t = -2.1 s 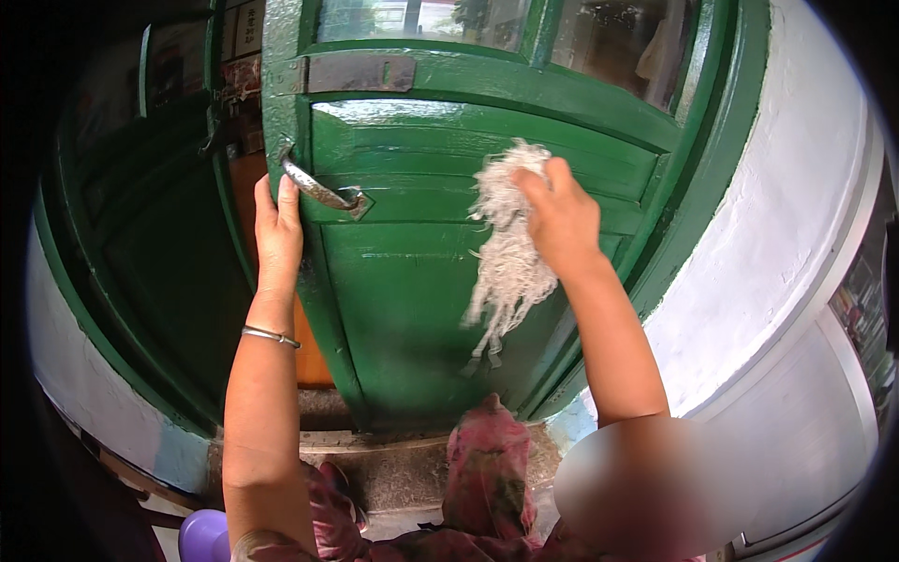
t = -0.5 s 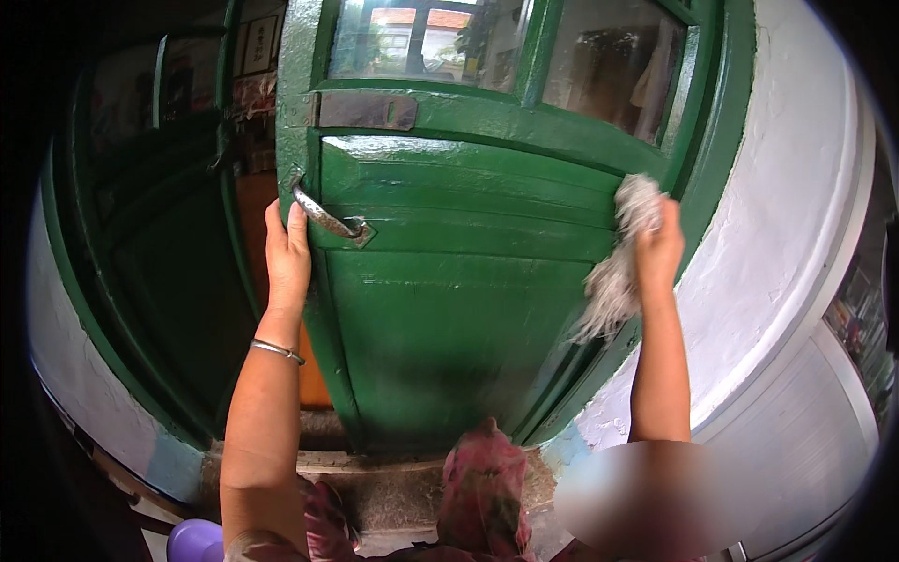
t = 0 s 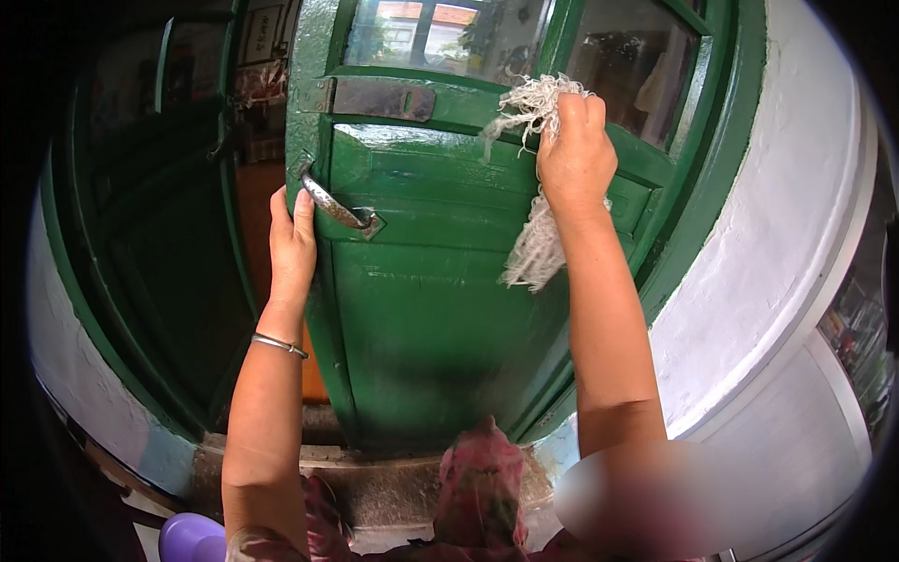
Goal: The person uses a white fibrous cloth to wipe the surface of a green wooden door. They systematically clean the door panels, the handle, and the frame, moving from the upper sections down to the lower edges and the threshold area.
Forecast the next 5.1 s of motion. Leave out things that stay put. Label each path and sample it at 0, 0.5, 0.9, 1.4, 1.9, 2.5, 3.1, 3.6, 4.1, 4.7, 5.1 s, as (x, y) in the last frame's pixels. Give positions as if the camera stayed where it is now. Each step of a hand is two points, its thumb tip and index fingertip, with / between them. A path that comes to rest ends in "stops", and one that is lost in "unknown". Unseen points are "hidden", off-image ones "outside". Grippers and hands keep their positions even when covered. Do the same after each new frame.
white fibrous cloth: (537, 176) (502, 202) (645, 228) (508, 192) (320, 313) (398, 264) (382, 264) (499, 192) (399, 184) (509, 211) (492, 187)
green wooden door with metal handle and hasp: (478, 222) (472, 230) (477, 225) (469, 220) (471, 220) (467, 219) (464, 225) (465, 216) (469, 221) (466, 221) (459, 218)
left hand: (304, 193)/(299, 184) (294, 194)/(286, 185) (309, 194)/(301, 186) (314, 194)/(302, 186) (324, 196)/(311, 187) (320, 195)/(306, 188) stops
right hand: (551, 132)/(557, 101) (529, 150)/(517, 123) (663, 186)/(672, 169) (529, 136)/(517, 95) (318, 262)/(289, 226) (431, 176)/(445, 117) (362, 189)/(332, 172) (529, 143)/(530, 98) (371, 120)/(355, 69) (553, 171)/(530, 134) (514, 144)/(484, 101)

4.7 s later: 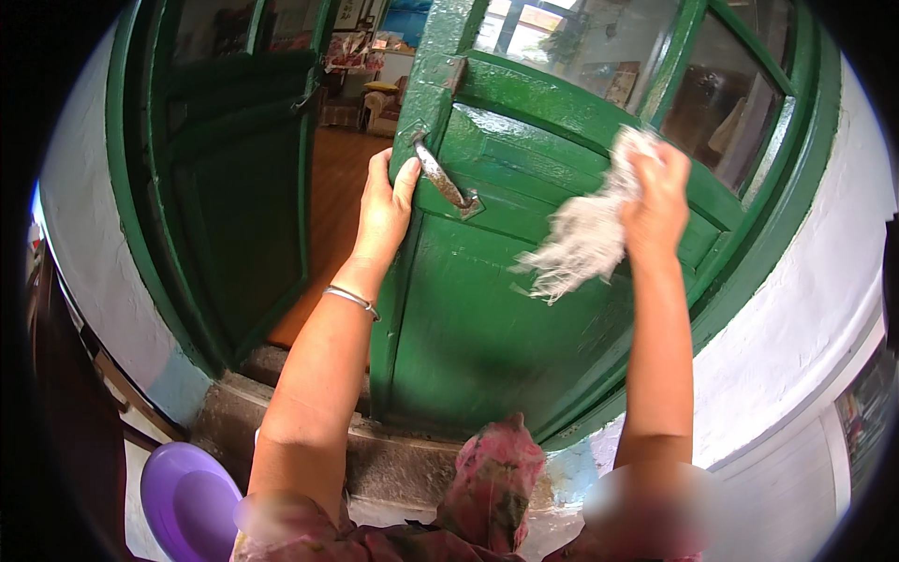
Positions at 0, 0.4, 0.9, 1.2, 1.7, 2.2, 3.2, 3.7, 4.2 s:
white fibrous cloth: (597, 222) (588, 196) (536, 188) (626, 224) (661, 234) (624, 121) (632, 144) (601, 264) (625, 214)
left hand: (415, 162)/(400, 152) (418, 161)/(397, 152) (402, 160)/(399, 152) (393, 157)/(386, 150) (397, 162)/(389, 153) (399, 163)/(390, 153) (409, 163)/(398, 153) stops
right hand: (642, 194)/(630, 155) (614, 161)/(597, 115) (542, 119)/(527, 101) (659, 191)/(655, 157) (679, 201)/(686, 166) (670, 75)/(657, 45) (677, 91)/(681, 59) (633, 221)/(631, 188) (666, 155)/(664, 122)

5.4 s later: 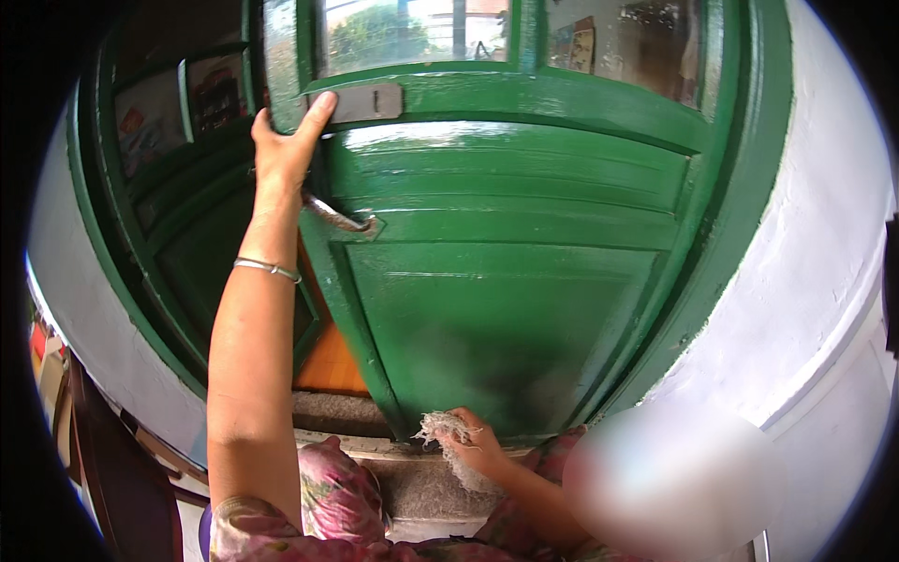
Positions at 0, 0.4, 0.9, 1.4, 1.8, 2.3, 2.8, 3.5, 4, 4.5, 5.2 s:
white fibrous cloth: (457, 445) (447, 449) (469, 425) (414, 411) (450, 408) (472, 411) (621, 203) (691, 155) (667, 219) (670, 222) (548, 240)
left hand: (331, 103)/(277, 110) (293, 122)/(240, 112) (445, 467)/(438, 423) (390, 412)/(389, 396) (427, 413)/(446, 382) (423, 357)/(440, 322) (370, 245)/(351, 232) (375, 239)/(353, 228) (380, 240)/(363, 224) (377, 244)/(362, 227) (378, 239)/(369, 223)
right hand: (437, 431)/(441, 420) (431, 433)/(435, 419) (465, 405)/(461, 402) (448, 420)/(451, 403) (440, 425)/(435, 400) (465, 425)/(463, 405) (662, 193)/(677, 160) (679, 154)/(708, 131) (675, 220)/(685, 188) (684, 214)/(687, 183) (583, 224)/(602, 199)

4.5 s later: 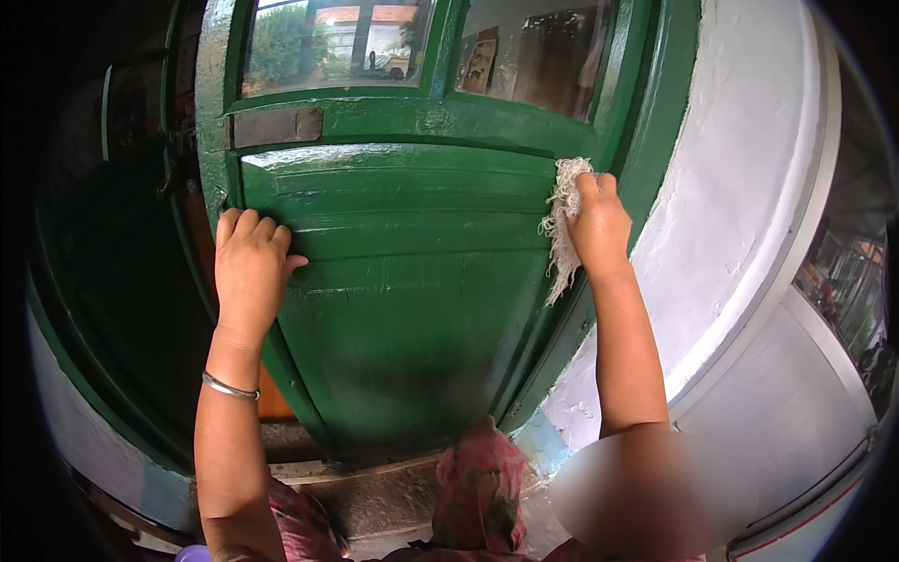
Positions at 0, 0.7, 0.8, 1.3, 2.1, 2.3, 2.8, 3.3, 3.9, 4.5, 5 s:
white fibrous cloth: (566, 222) (453, 247) (420, 256) (460, 254) (595, 159) (591, 157) (496, 148) (492, 126) (508, 63) (502, 42) (593, 59)
right hand: (579, 214)/(581, 187) (484, 230)/(501, 206) (413, 236)/(424, 206) (475, 240)/(477, 213) (599, 126)/(587, 112) (565, 98)/(558, 91) (528, 114)/(512, 84) (502, 87)/(512, 56) (517, 37)/outside outside (610, 15)/outside

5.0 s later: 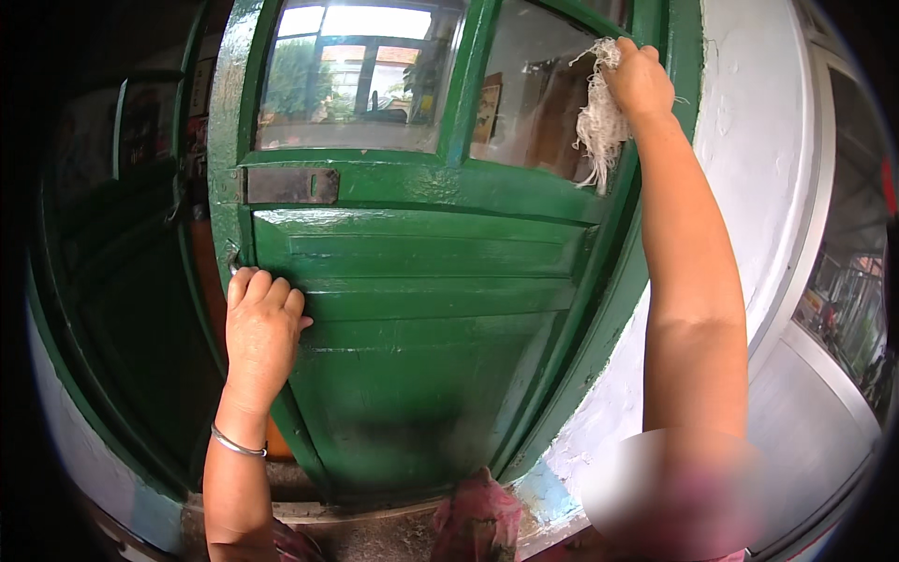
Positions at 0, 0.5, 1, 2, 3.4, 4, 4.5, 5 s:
white fibrous cloth: (601, 115) (581, 202) (490, 170) (563, 187) (590, 144) (504, 168) (446, 14) (413, 3)
green wooden door with metal handle and hasp: (419, 284) (428, 284) (423, 283) (419, 284) (430, 288) (419, 284) (410, 280) (403, 271)
left hand: (301, 321)/(293, 307) (307, 318)/(300, 305) (309, 316)/(301, 303) (304, 318)/(296, 302) (306, 316)/(299, 301) (313, 315)/(306, 301) (317, 314)/(308, 302) (312, 306)/(313, 304)
right hand: (618, 69)/(617, 49) (596, 160)/(599, 156) (497, 122)/(509, 92) (574, 173)/(554, 157) (613, 130)/(603, 103) (518, 153)/(498, 129) (477, 5)/outside (417, 22)/outside

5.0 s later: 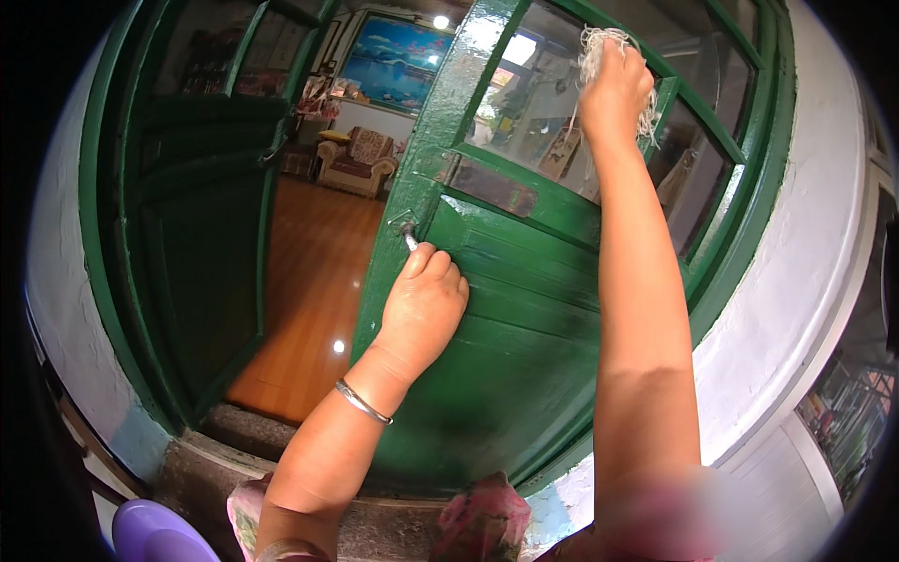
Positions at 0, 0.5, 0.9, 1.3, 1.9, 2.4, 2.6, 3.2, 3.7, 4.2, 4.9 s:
white fibrous cloth: (601, 70) (504, 127) (572, 89) (517, 102) (587, 203) (528, 196) (556, 152) (537, 175) (578, 98) (606, 133) (569, 201)
right hand: (598, 87)/(602, 45) (533, 149)/(490, 123) (593, 99)/(572, 56) (532, 106)/(504, 81) (587, 194)/(576, 184) (541, 177)/(517, 152) (581, 135)/(558, 104) (553, 177)/(526, 154) (584, 70)/(580, 34) (624, 91)/(637, 83) (588, 161)/(606, 138)

